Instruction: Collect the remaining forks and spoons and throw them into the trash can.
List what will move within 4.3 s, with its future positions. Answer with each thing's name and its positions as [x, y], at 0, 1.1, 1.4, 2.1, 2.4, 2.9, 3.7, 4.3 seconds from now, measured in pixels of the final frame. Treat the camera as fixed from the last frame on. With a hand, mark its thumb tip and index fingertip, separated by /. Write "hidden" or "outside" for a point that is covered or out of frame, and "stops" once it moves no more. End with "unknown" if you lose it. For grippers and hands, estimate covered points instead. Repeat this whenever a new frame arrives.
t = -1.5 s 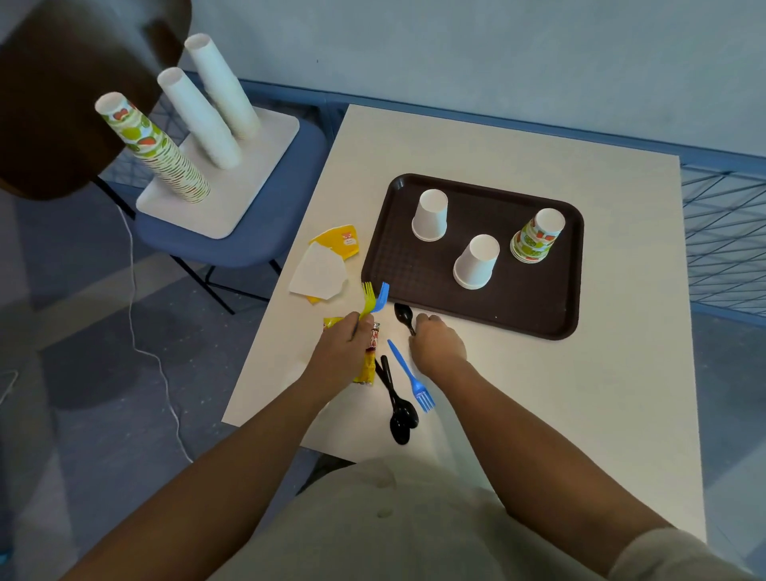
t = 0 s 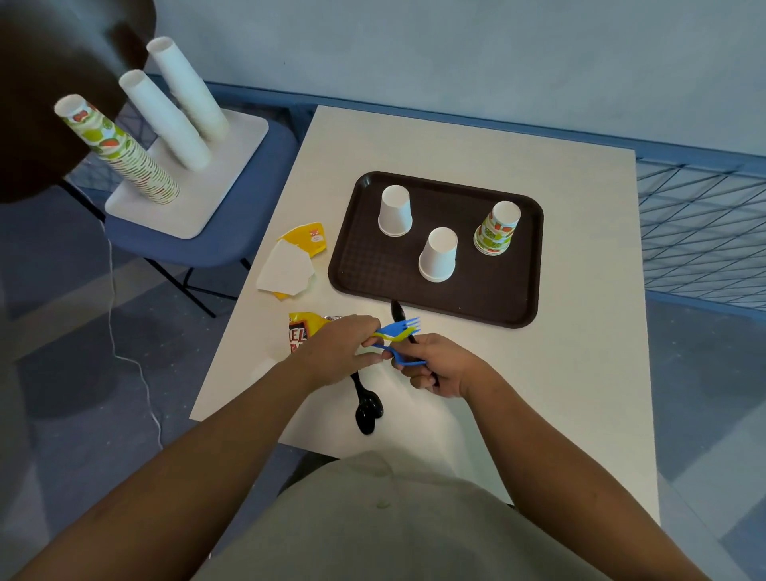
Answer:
yellow and blue plastic forks: [389, 337] [328, 322] [329, 314] [338, 326] [347, 352] [329, 422] outside outside
blue plastic fork: [399, 329] [325, 317] [326, 310] hidden hidden hidden hidden hidden
black plastic spoon: [406, 331] [372, 379] [398, 367] [410, 343] [370, 360] [338, 435] outside outside
pair of black plastic spoons: [365, 403] [369, 396] [391, 387] [436, 348] [391, 372] [377, 462] outside outside
left hand: [385, 350]/[376, 340] [332, 334]/[324, 338] [334, 323]/[332, 326] [348, 334]/[347, 347] [359, 358]/[362, 370] [332, 439]/[332, 463] outside outside
right hand: [392, 347]/[387, 360] [392, 369]/[393, 368] [418, 364]/[418, 361] [430, 359]/[434, 374] [373, 380]/[369, 400] [355, 470]/[335, 481] outside outside

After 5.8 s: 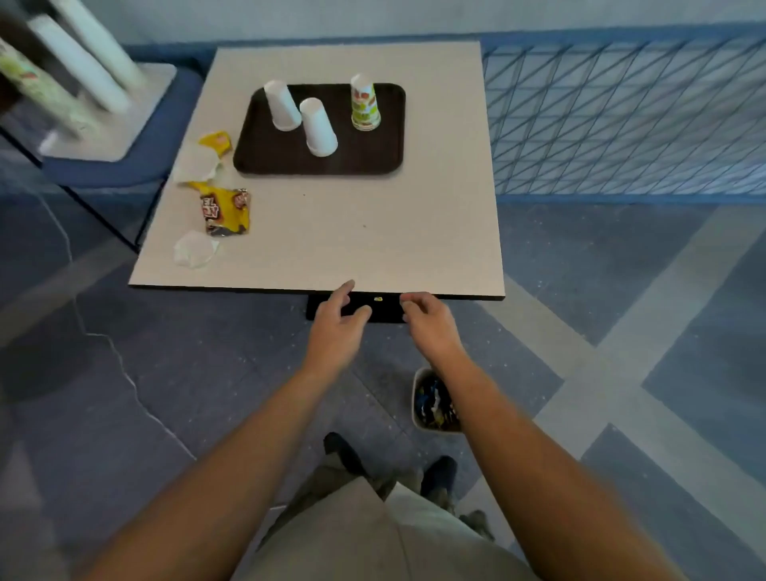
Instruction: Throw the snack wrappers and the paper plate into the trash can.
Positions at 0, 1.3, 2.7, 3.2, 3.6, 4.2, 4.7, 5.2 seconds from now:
yellow and red foil snack wrapper: [225, 211] [225, 211] [170, 187] [171, 193] [170, 197] [167, 186] [164, 179] [155, 182]
crumpled white paper plate: [195, 248] [195, 248] [195, 248] [195, 248] [195, 247] [203, 210] [157, 134] [144, 149]
left hand: [366, 303]/[352, 278] [166, 193]/[161, 182] [149, 173]/[153, 171] [143, 169]/[148, 164] [144, 172]/[148, 167] [141, 161]/[143, 156] [137, 149]/[141, 148] [135, 139]/[139, 139]
right hand: [407, 304]/[398, 300] [225, 201]/[228, 180] [156, 154]/[149, 139] [183, 236]/[218, 210] [201, 249]/[215, 224] [217, 213]/[221, 214] [169, 134]/[172, 130] [148, 148]/[159, 133]

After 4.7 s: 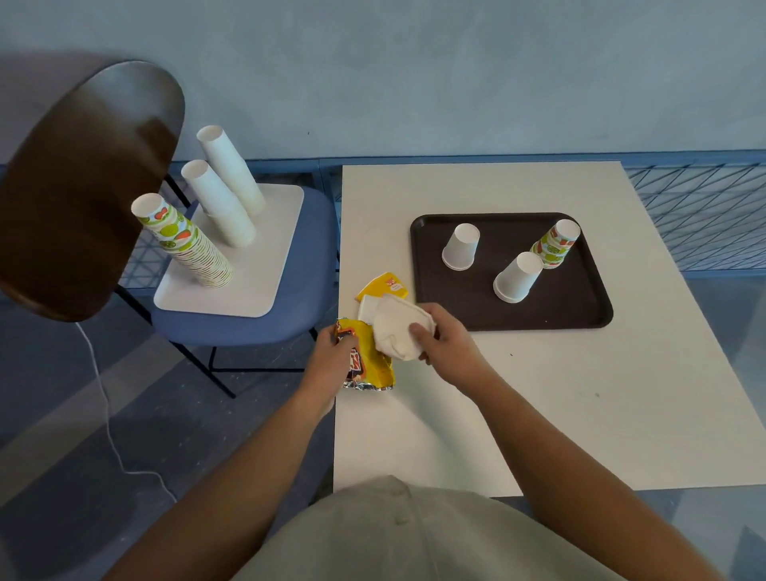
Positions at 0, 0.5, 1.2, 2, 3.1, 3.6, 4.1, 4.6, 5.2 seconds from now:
yellow and red foil snack wrapper: [365, 357] [366, 368] [350, 369] [350, 368] [343, 362] [348, 360] [394, 386] [520, 492] [644, 579]
crumpled white paper plate: [401, 327] [368, 338] [354, 340] [351, 337] [346, 330] [351, 327] [402, 358] [555, 480] [713, 580]
white paper piece with yellow back: [369, 308] [369, 308] [369, 308] [379, 320] [379, 303] [400, 280] [486, 361] [647, 519] outside
flat yellow wrapper: [383, 286] [383, 286] [383, 286] [390, 287] [390, 353] stops
left hand: [352, 333]/[345, 325] [362, 329]/[350, 319] [339, 335]/[325, 319] [338, 328]/[323, 315] [332, 319]/[318, 310] [337, 318]/[325, 308] [386, 357]/[388, 341] [558, 497]/[547, 464] outside/[747, 572]
right hand: [416, 326]/[412, 317] [376, 337]/[377, 311] [381, 315]/[392, 282] [388, 325]/[389, 296] [385, 287]/[393, 284] [409, 273]/[417, 270] [508, 359]/[522, 333] [702, 550]/[699, 521] outside

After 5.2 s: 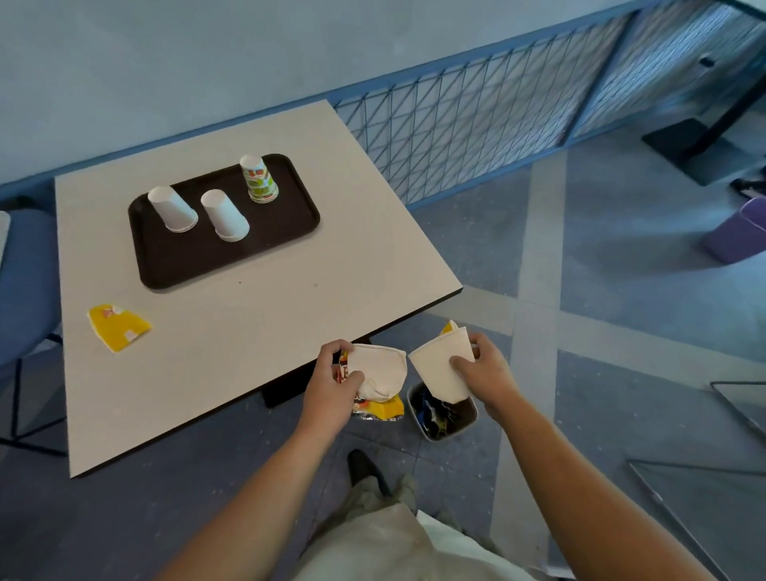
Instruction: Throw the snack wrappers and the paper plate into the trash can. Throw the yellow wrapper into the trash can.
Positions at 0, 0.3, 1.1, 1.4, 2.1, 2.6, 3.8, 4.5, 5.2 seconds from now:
yellow and red foil snack wrapper: [377, 404] [414, 399] [423, 390] [440, 408] [441, 420] stops
crumpled white paper plate: [377, 371] [424, 358] [451, 382] hidden hidden hidden hidden hidden hidden
white paper piece with yellow back: [443, 364] [482, 364] [460, 393] [444, 392] [432, 402] stops
flat yellow wrapper: [119, 326] [119, 326] [119, 326] [119, 326] [119, 326] [119, 326] [299, 338] [478, 379] [465, 402]
left hand: [357, 377]/[355, 348] [406, 355]/[414, 353] [463, 399]/[450, 377] [455, 400]/[447, 377] [374, 333]/[354, 305] [141, 342]/[113, 328] [278, 335]/[281, 326] [458, 362]/[453, 347] [426, 332]/[414, 316]
right hand: [456, 360]/[460, 341] [498, 356]/[502, 342] [473, 389]/[478, 380] [464, 391]/[466, 381] [396, 331]/[389, 308] [180, 326]/[175, 299] [312, 328]/[309, 324] [487, 381]/[492, 380] [444, 352]/[444, 340]

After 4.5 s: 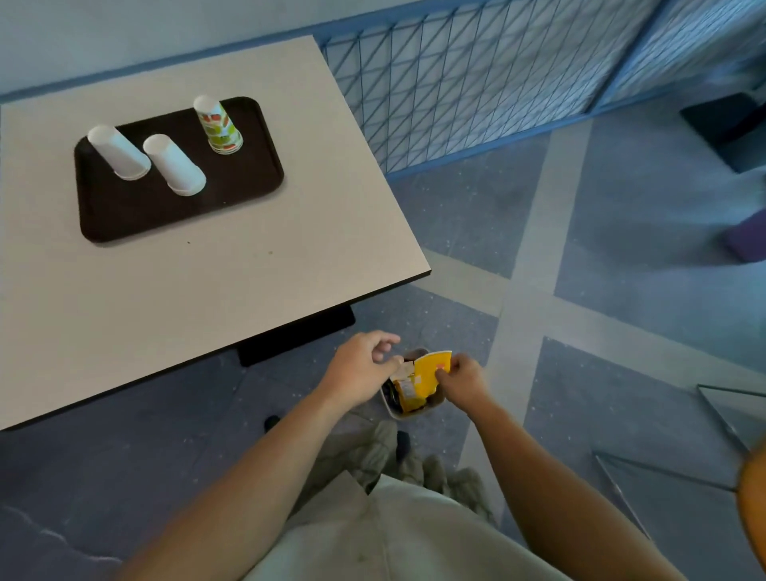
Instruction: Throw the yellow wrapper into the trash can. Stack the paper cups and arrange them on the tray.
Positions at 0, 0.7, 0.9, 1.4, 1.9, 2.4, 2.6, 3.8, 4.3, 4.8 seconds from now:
flat yellow wrapper: [431, 371] [409, 388] stops
left hand: [400, 357]/[399, 339] [362, 323]/[355, 302] [305, 299]/[296, 278] [21, 315]/[14, 289] outside outside outside outside outside outside
right hand: [440, 374]/[445, 374] [390, 342]/[396, 328] [347, 312]/[351, 295] [117, 301]/[125, 278] outside outside outside outside outside outside

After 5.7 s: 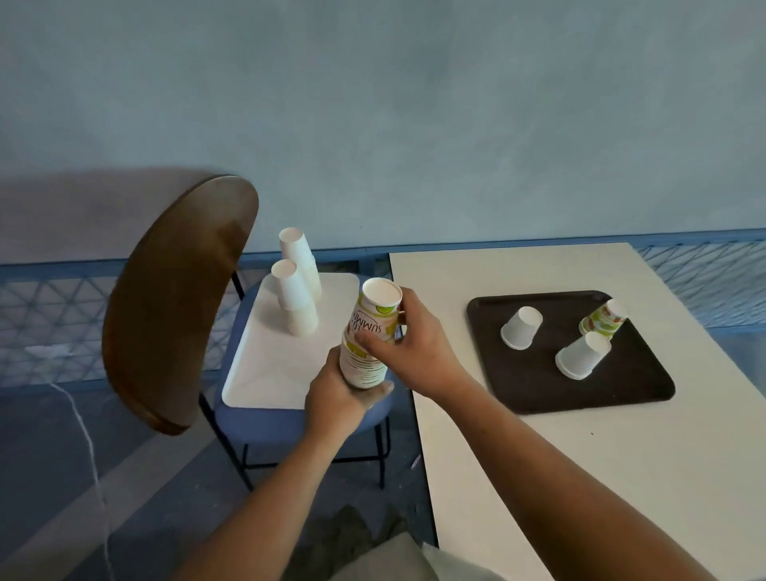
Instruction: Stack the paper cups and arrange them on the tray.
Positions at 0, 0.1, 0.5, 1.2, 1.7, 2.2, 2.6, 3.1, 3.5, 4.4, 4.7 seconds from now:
tall stack of fruit-patterned paper cups: [367, 344] [402, 361] [530, 428] [601, 387] [653, 360] [693, 350] [690, 336] [643, 341] [635, 328] [639, 331] [682, 328]
short stack of fruit-patterned paper cups: hidden hidden hidden hidden hidden hidden hidden [760, 253] [695, 276] [736, 302] hidden
left hand: [391, 386]/[360, 356] [430, 408]/[395, 374] [558, 487]/[511, 441] [634, 445]/[578, 397] [693, 412]/[635, 369] [730, 399]/[668, 363] [719, 388]/[665, 351] [699, 374]/[645, 340] [697, 356]/[642, 325] [703, 360]/[646, 331] [722, 364]/[662, 331]
right hand: [359, 333]/[380, 293] [400, 356]/[418, 317] [561, 437]/[569, 392] [641, 369]/[644, 342] [702, 339]/[687, 314] [747, 319]/[725, 290] [748, 298]/[727, 273] outside/[739, 250] [695, 272]/[695, 269] [726, 294]/[703, 269] [733, 312]/[702, 288]

